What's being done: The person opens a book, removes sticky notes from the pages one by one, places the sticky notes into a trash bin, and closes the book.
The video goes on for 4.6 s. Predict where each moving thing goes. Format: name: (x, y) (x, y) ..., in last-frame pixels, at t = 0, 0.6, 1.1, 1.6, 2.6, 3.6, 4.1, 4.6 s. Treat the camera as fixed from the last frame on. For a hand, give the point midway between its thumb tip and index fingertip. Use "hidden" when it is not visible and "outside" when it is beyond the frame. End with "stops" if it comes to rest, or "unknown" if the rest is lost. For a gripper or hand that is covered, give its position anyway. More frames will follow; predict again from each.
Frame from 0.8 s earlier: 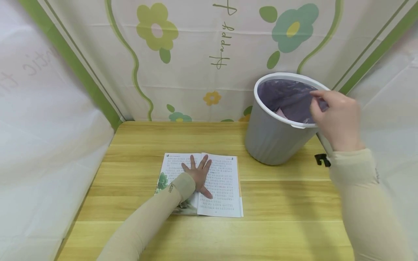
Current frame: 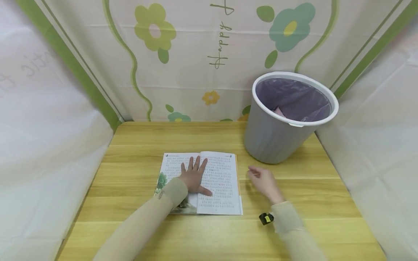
paperback book with illustrated cover: (199, 183) (199, 183) (199, 182) (212, 181) (205, 180) (195, 182) stops
left hand: (209, 178) (208, 178) (207, 177) (180, 169) (173, 170) (177, 175) stops
right hand: (250, 170) (242, 168) (233, 182) (248, 175) (226, 163) (197, 196) (199, 196) (216, 194)

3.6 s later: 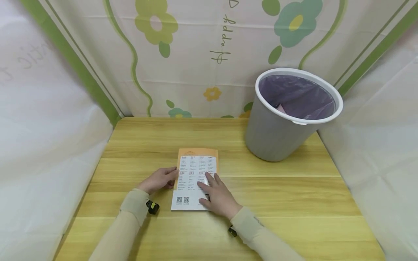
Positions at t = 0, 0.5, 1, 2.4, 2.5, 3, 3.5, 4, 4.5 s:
paperback book with illustrated cover: (195, 179) (196, 180) (196, 179) (201, 175) (203, 173) (229, 154) (244, 152) (229, 171) (222, 175)
left hand: (177, 172) (182, 176) (179, 174) (182, 173) (183, 173) (183, 175) (183, 174) (184, 174) (190, 175)
right hand: (198, 193) (200, 193) (217, 191) (213, 184) (215, 183) (241, 168) (245, 170) (220, 184) (204, 195)

